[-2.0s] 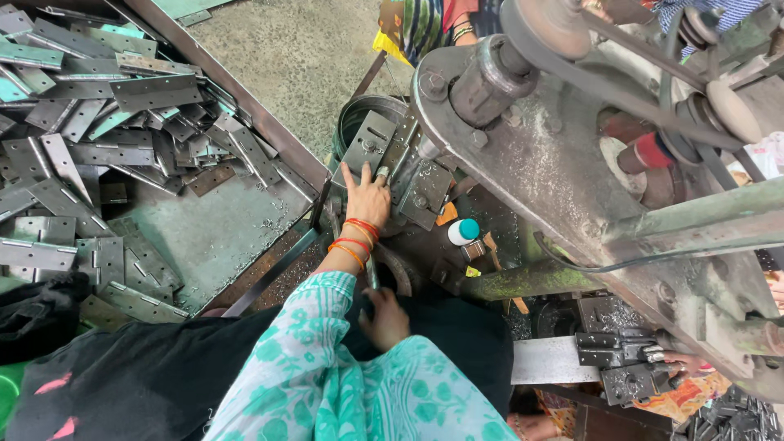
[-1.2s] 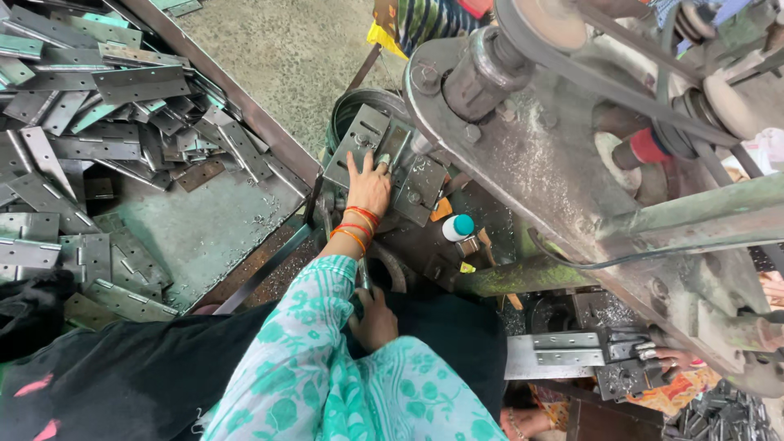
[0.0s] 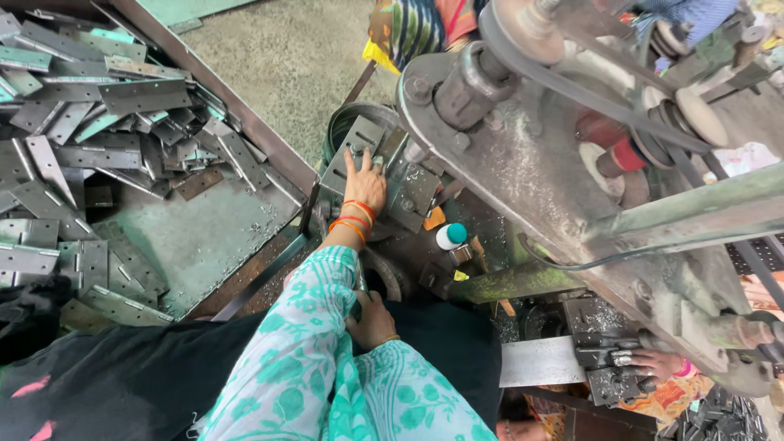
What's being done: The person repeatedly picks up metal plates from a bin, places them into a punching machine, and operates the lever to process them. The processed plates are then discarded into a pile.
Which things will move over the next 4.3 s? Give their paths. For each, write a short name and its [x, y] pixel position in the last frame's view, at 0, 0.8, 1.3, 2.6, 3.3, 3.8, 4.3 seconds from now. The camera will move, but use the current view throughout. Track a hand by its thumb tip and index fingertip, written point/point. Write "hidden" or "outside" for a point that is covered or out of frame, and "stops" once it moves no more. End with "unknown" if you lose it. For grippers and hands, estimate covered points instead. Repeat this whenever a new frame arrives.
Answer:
steel hinge plate: [392, 149] [361, 206] [380, 228] [392, 190] [383, 177] [382, 182] [385, 169]
left hand: [383, 180]/[380, 169] [352, 238]/[354, 224] [352, 221]/[360, 210] [372, 222]/[377, 208] [372, 204]/[369, 197] [369, 208]/[368, 197] [378, 199]/[377, 193]
right hand: [346, 317]/[355, 293] [345, 303]/[355, 280] [405, 239]/[409, 231] [360, 327]/[367, 300] [354, 314]/[362, 288] [346, 327]/[351, 306] [353, 313]/[356, 290]

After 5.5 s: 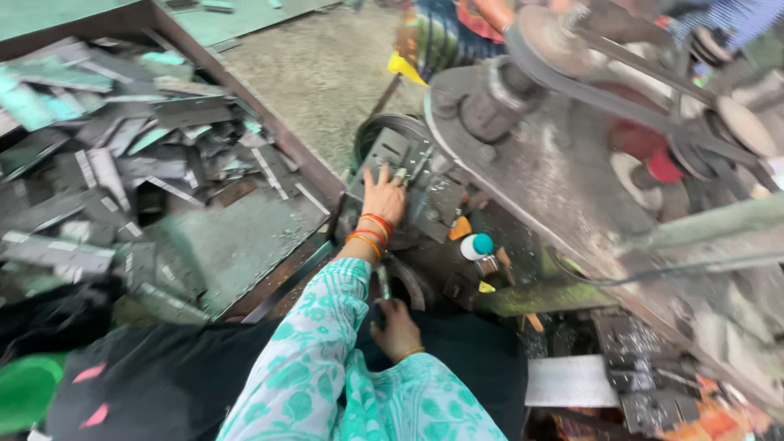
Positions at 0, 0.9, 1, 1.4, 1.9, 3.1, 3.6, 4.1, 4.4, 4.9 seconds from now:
steel hinge plate: [59, 254] [59, 254] [59, 254] [38, 252] [62, 220] [266, 210] hidden hidden hidden [361, 206]
metal lever with black grip: [383, 282] [380, 268] [381, 267] [382, 265] [380, 265] [416, 262] [393, 265] stops
left hand: [404, 191]/[405, 181] [154, 236]/[93, 235] [140, 234]/[84, 232] [118, 241]/[73, 245] [179, 239]/[158, 230] [275, 243]/[282, 210] unknown
right hand: [373, 323]/[379, 299] [379, 299]/[384, 278] [379, 299]/[384, 278] [379, 299]/[383, 278] [378, 298]/[382, 280] [403, 300]/[407, 277] [380, 307]/[384, 284] [374, 305]/[380, 284] [375, 306]/[380, 283] [371, 301]/[380, 277]

